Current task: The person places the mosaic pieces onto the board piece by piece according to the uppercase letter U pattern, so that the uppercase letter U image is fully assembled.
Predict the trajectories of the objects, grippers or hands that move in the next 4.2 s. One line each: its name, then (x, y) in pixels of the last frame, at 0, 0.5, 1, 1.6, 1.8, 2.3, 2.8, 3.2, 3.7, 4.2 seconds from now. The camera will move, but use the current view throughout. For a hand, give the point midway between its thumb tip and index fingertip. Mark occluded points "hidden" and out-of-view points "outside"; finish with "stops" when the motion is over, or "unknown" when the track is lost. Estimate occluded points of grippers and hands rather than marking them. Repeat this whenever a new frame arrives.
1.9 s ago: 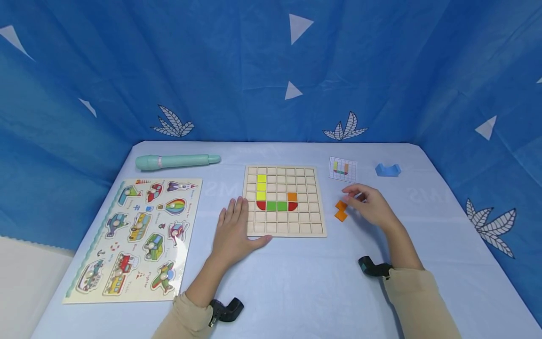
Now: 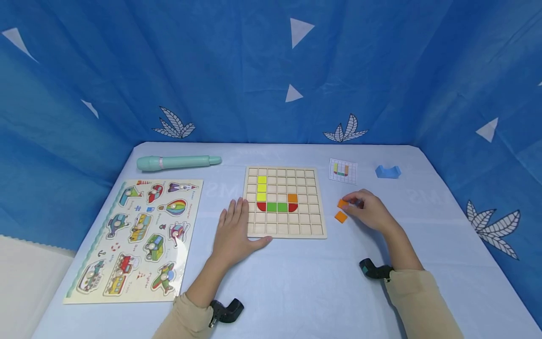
orange square mosaic tile: (343, 204) (342, 200) (321, 190) (296, 187) (293, 188) stops
right hand: (344, 205) (342, 200) (319, 190) (295, 186) (292, 186) (291, 187) (291, 188) (293, 186) (311, 187) (328, 193)

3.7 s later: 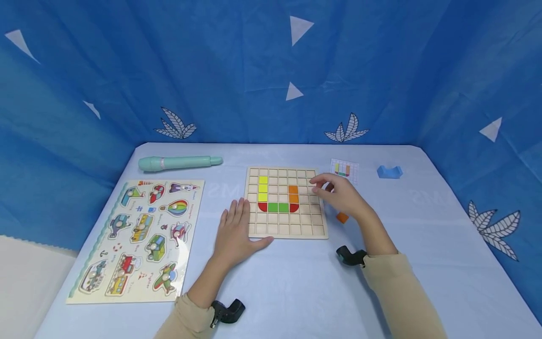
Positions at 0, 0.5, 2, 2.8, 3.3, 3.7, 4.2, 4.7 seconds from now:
orange square mosaic tile: (342, 218) (342, 218) (341, 218) (342, 217) (342, 216) (343, 216) (340, 204) (324, 186)
right hand: (311, 187) (329, 193) (344, 213) (344, 218) (344, 219) (344, 219) (340, 205) (324, 186)

